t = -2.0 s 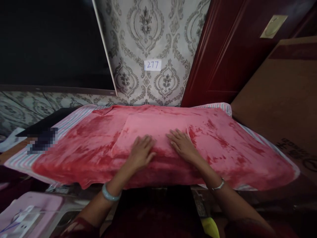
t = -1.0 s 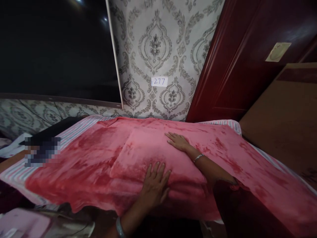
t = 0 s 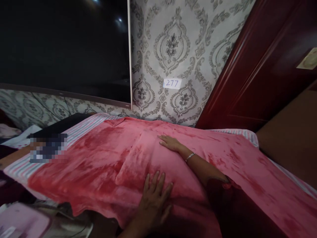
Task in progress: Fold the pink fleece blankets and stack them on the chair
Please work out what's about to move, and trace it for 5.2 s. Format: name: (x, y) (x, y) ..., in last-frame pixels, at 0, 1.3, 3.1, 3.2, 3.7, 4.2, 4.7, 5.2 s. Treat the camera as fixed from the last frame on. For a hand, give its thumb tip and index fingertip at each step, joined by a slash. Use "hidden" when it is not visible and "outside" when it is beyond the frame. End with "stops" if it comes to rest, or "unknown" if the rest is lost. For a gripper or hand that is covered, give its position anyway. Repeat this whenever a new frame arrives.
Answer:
folded pink fleece blanket: (163, 161) (163, 161) (171, 154) (170, 153) (169, 156) (169, 162) stops
left hand: (166, 200)/(172, 183) (151, 182)/(151, 167) (146, 134)/(145, 136) (145, 133)/(143, 136) (146, 133)/(144, 133) (154, 127)/(152, 124) (152, 157)/(152, 145) (155, 162)/(156, 151)
right hand: (159, 142)/(158, 136) (144, 143)/(142, 135) (149, 164)/(145, 157) (143, 173)/(138, 160) (138, 177)/(133, 162) (160, 169)/(157, 158) (198, 184)/(198, 169) (200, 183)/(198, 168)

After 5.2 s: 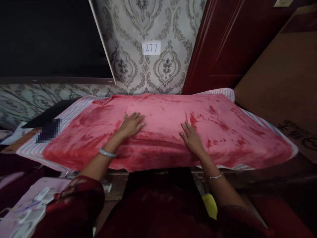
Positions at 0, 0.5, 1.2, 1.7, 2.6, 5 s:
left hand: (143, 125)/(144, 117) (144, 131)/(145, 121) (155, 148)/(153, 135) (136, 134)/(132, 125) (122, 128)/(118, 124) unknown
right hand: (180, 132)/(180, 124) (180, 132)/(180, 123) (154, 147)/(151, 134) (176, 137)/(174, 127) (189, 136)/(192, 127) (187, 119)/(185, 118)

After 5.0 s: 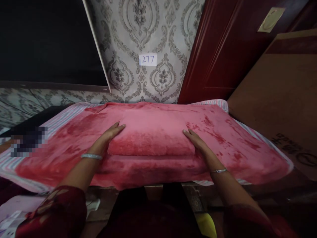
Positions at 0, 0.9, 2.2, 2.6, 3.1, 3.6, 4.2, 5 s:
right hand: (183, 131)/(181, 129) (183, 136)/(181, 132) (167, 115)/(164, 109) (161, 118)/(163, 117) (163, 118)/(165, 117) (162, 117)/(164, 115) (156, 122)/(155, 116) (161, 119)/(160, 114)

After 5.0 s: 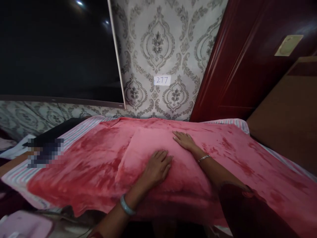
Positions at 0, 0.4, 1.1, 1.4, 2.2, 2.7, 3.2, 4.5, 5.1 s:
left hand: (169, 165)/(172, 158) (157, 183)/(160, 166) (159, 187)/(161, 168) (150, 178)/(150, 164) (144, 179)/(145, 164) (142, 175)/(144, 162) (179, 185)/(181, 167) (198, 197)/(204, 179) (199, 201)/(207, 184)
right hand: (174, 137)/(173, 131) (143, 151)/(138, 144) (152, 138)/(151, 132) (145, 140)/(142, 134) (137, 137)/(137, 133) (138, 134)/(137, 127) (162, 151)/(158, 144) (179, 154)/(174, 145) (185, 139)/(184, 134)

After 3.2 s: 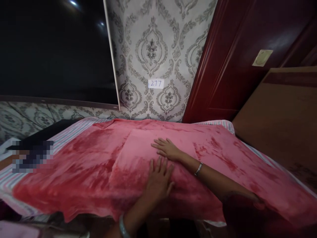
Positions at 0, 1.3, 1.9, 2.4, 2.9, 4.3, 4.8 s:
left hand: (172, 182)/(173, 165) (189, 192)/(194, 176) (190, 197)/(197, 180) (184, 184)/(191, 172) (165, 150)/(170, 145) (154, 151)/(159, 145) (146, 138)/(147, 134)
right hand: (156, 151)/(152, 144) (172, 153)/(167, 145) (178, 139)/(177, 134) (167, 151)/(163, 142) (157, 172)/(151, 159) (139, 184)/(130, 169) (139, 182)/(131, 168)

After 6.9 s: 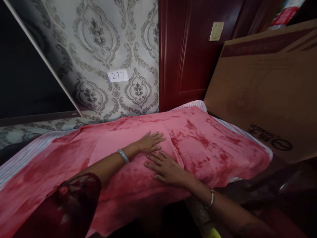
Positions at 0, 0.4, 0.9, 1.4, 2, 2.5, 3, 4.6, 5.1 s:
folded pink fleece blanket: (133, 157) (133, 157) (133, 157) (133, 157) (133, 157) (133, 157) (133, 157) (131, 151) (136, 157)
left hand: (161, 148)/(166, 140) (165, 135)/(166, 128) (165, 135)/(166, 128) (142, 151)/(144, 142) (119, 171)/(119, 157) (80, 184)/(85, 168) unknown
right hand: (151, 179)/(144, 165) (152, 178)/(144, 165) (152, 177)/(145, 165) (155, 175)/(146, 164) (160, 166)/(155, 153) (186, 162)/(180, 151) (187, 171)/(177, 155) (166, 115)/(166, 121) (167, 141)/(168, 136)

